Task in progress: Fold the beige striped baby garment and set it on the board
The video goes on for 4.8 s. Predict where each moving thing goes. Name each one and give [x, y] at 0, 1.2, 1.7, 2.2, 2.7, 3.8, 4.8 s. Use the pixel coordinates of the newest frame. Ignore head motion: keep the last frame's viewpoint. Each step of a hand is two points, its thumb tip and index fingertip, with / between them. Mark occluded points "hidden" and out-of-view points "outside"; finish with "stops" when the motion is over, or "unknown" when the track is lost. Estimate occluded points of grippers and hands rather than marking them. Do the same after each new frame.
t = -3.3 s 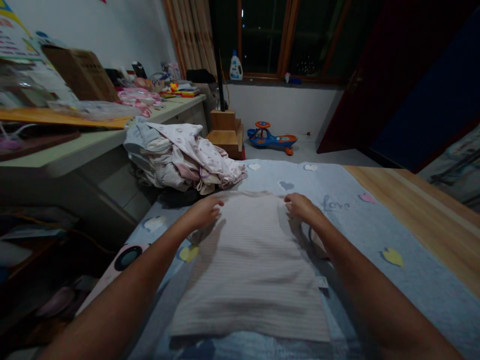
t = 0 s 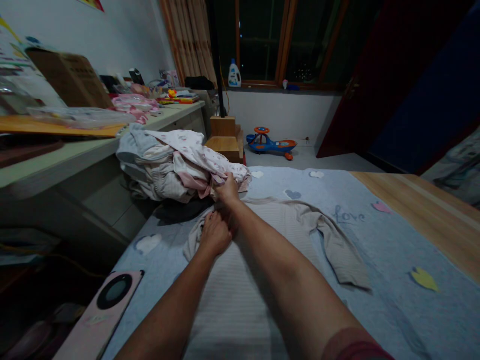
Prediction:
beige striped baby garment: [240, 275] [241, 273] [247, 272] [250, 274] [253, 277] [254, 278] [263, 273]
left hand: [235, 225]/[232, 213] [235, 225]/[232, 213] [234, 225]/[233, 217] [199, 238]/[191, 229] [179, 226]/[176, 215] [171, 247]/[177, 232] unknown
right hand: [214, 187]/[223, 172] [226, 190]/[222, 175] [239, 200]/[233, 187] [271, 245]/[270, 229] [271, 245]/[270, 230] [272, 244]/[270, 230] [327, 298]/[320, 271]

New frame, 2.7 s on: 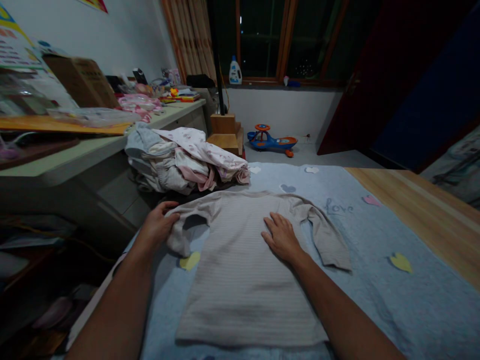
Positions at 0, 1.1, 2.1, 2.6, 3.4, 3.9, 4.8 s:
beige striped baby garment: [247, 260] [248, 262] [256, 257] [258, 257] [259, 264] [251, 265] [260, 257]
left hand: [181, 214]/[179, 206] [174, 233]/[180, 221] unknown
right hand: [264, 233]/[265, 220] [265, 233]/[265, 220] [312, 278]/[308, 256] [319, 287]/[316, 265] [330, 305]/[319, 289] [255, 233]/[258, 216] [272, 218]/[281, 206]

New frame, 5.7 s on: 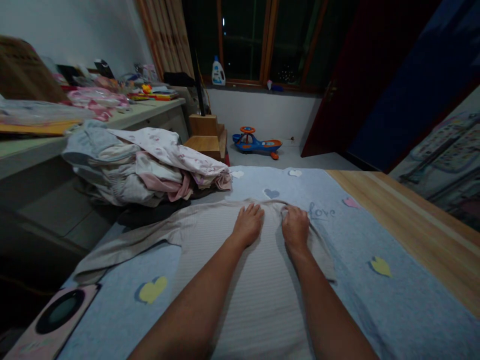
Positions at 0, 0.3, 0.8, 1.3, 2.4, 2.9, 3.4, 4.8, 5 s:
beige striped baby garment: [247, 272] [249, 274] [248, 272] [249, 274] [245, 273] [245, 274] [249, 275] [225, 276] [222, 279]
left hand: [260, 221]/[264, 213] [271, 225]/[273, 219] [275, 232]/[275, 217] [275, 232]/[271, 214] unknown
right hand: [289, 215]/[284, 208] [310, 222]/[306, 218] [318, 203]/[315, 205] [332, 192]/[333, 194] [342, 195]/[338, 195] [341, 201]/[342, 196] [279, 220]/[284, 209] [249, 216]/[248, 207] [236, 222]/[232, 210]

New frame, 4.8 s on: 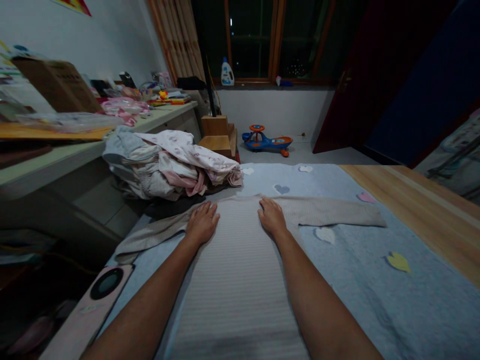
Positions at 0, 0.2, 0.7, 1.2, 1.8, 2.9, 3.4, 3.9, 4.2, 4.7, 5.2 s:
left hand: [217, 215]/[216, 206] [211, 216]/[213, 212] [205, 235]/[200, 224] [206, 237]/[202, 227] [187, 225]/[176, 213] [152, 223]/[131, 217] [150, 228]/[123, 218] unknown
right hand: [260, 210]/[259, 202] [248, 215]/[244, 205] [239, 221]/[243, 207] [229, 233]/[229, 218] unknown

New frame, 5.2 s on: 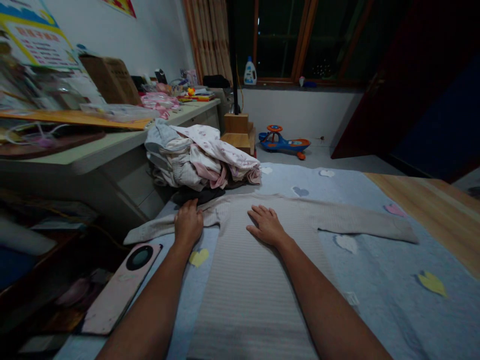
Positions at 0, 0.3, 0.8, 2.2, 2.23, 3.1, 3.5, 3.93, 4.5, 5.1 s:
left hand: [200, 209]/[197, 199] [207, 208]/[203, 198] [210, 207]/[202, 196] [205, 201]/[198, 188] [205, 201]/[197, 188] [198, 212]/[195, 204] [207, 215]/[209, 211] [204, 218]/[207, 212] [201, 220]/[204, 214] [198, 221]/[199, 214]

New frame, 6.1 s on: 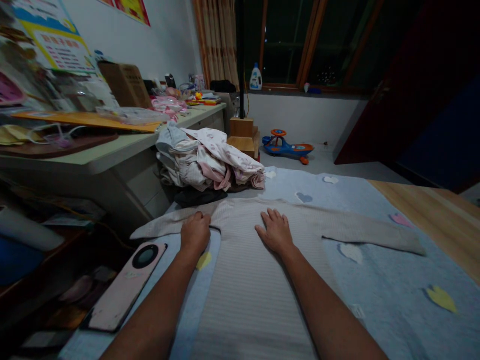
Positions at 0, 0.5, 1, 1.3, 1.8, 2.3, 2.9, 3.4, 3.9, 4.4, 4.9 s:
beige striped baby garment: [257, 268] [258, 267] [258, 266] [258, 264] [259, 267] [259, 268] [264, 270] [262, 270] [261, 268] [264, 273] [266, 274]
left hand: [204, 223]/[209, 224] [249, 218]/[255, 210] [245, 214]/[235, 202] [246, 214]/[236, 202] [245, 215]/[248, 208] [256, 223]/[254, 210] [257, 224]/[254, 210] [255, 222]/[253, 211] [255, 223]/[253, 210] [261, 247]/[264, 237] [257, 259]/[256, 237]
right hand: [257, 227]/[262, 214] [259, 226]/[264, 212] [278, 218]/[287, 209] [279, 218]/[284, 207] [286, 215]/[291, 206] [285, 216]/[291, 208] [298, 224]/[298, 216] [282, 236]/[281, 224] [277, 236]/[280, 221] [279, 234]/[280, 221] [281, 234]/[283, 222]

